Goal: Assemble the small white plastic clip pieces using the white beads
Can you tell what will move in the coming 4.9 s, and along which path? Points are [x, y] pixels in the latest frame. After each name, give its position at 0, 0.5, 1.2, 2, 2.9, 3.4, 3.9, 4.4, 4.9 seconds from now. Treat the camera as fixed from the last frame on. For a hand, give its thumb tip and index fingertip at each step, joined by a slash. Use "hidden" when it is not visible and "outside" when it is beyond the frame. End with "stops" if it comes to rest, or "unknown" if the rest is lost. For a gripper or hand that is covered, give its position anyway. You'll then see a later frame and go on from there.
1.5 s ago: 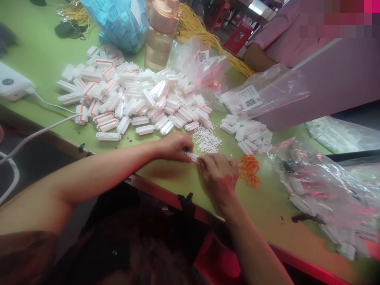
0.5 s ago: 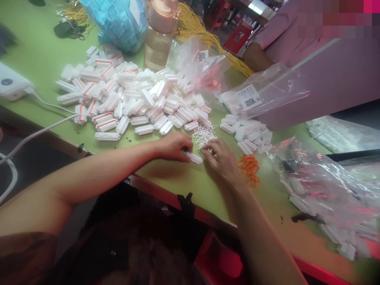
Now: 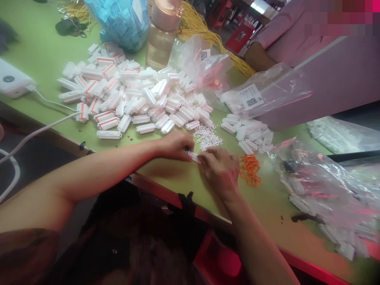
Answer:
right hand: [201, 155]/[199, 157] [206, 165]/[200, 155] [223, 160]/[219, 158] [213, 157]/[212, 158] [197, 161]/[196, 160] [213, 158]/[212, 159] [202, 154]/[202, 158] [194, 153]/[192, 156] [191, 159]/[187, 154]

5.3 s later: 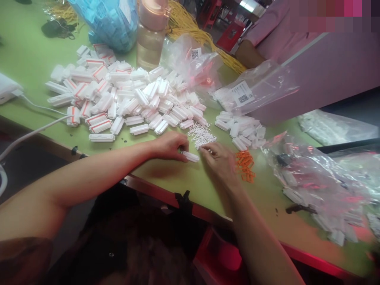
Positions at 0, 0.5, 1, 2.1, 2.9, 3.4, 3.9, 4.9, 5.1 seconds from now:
right hand: [202, 148]/[200, 149] [203, 152]/[203, 154] [191, 152]/[190, 154] [198, 149]/[196, 150] [192, 152]/[191, 153] [190, 159]/[186, 154] [190, 160]/[186, 153] [211, 151]/[209, 154] [212, 153]/[211, 156]

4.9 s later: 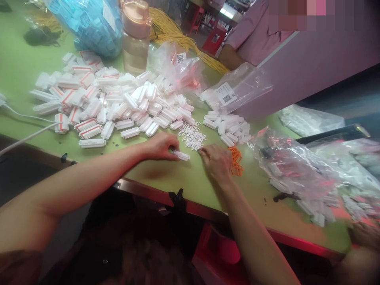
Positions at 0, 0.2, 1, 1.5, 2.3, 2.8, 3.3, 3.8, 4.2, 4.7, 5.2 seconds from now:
left hand: [178, 159]/[175, 154] [178, 159]/[175, 154] [178, 159]/[176, 154] [178, 159]/[175, 153] [178, 160]/[175, 154] [179, 159]/[176, 154] [180, 156]/[181, 151] [180, 156]/[179, 154] [176, 151]/[174, 150] [160, 85]/[159, 84] [189, 135]/[188, 126]
right hand: [200, 149]/[199, 152] [201, 151]/[201, 154] [187, 160]/[185, 157] [194, 149]/[194, 152] [188, 156]/[188, 159] [189, 164]/[185, 158] [186, 161]/[181, 154] [184, 159]/[180, 156] [188, 157]/[182, 149] [220, 142]/[217, 136] [208, 129]/[206, 123]

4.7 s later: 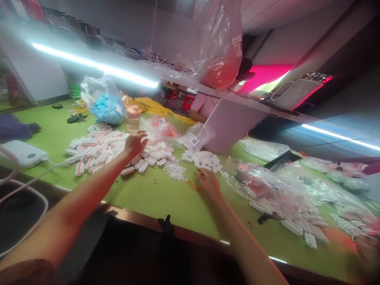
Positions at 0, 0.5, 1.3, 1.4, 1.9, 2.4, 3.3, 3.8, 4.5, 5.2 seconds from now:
left hand: [149, 139]/[148, 139] [171, 169]/[170, 162] [173, 178]/[172, 173] [173, 177]/[172, 172] [173, 176]/[171, 172] [173, 179]/[173, 176] [176, 178]/[175, 175] [174, 177]/[172, 173] [175, 178]/[173, 174] [175, 180]/[174, 176]
right hand: [198, 172]/[195, 168] [187, 164]/[185, 159] [189, 169]/[185, 172] [190, 172]/[190, 176] [187, 179]/[187, 182] [179, 172]/[179, 177] [179, 173]/[175, 177] [193, 172]/[192, 175] [184, 173]/[184, 176] [179, 175]/[178, 177]

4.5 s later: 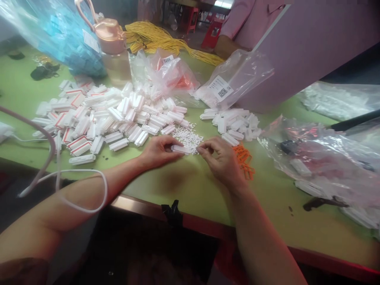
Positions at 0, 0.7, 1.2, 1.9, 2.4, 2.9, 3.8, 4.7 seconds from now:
right hand: [199, 147]/[199, 150] [190, 150]/[189, 152] [206, 146]/[203, 149] [199, 153]/[200, 156] [190, 150]/[189, 154] [188, 153]/[185, 151] [213, 145]/[212, 147] [193, 151]/[191, 153]

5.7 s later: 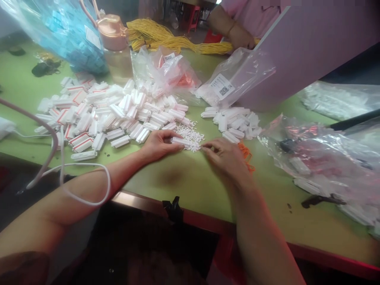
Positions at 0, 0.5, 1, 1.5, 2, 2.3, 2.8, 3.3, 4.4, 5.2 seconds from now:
white plastic clip piece: [180, 141] [180, 142] [182, 144] [183, 147] [183, 151] [182, 152] [180, 143] [183, 149] stops
left hand: [186, 147]/[182, 140] [185, 148]/[182, 142] [184, 149]/[182, 143] [184, 152]/[184, 146] [189, 158]/[183, 150] [188, 160]/[183, 152] [182, 148]/[177, 140] [186, 156]/[181, 148] [189, 161]/[182, 152] [187, 159]/[182, 151]
right hand: [203, 148]/[200, 149] [201, 151]/[199, 153] [198, 149]/[198, 153] [200, 147]/[200, 150] [189, 147]/[190, 151] [185, 151]/[187, 154] [190, 155]/[191, 158] [196, 146]/[197, 148] [188, 150]/[186, 151] [186, 147]/[187, 150]

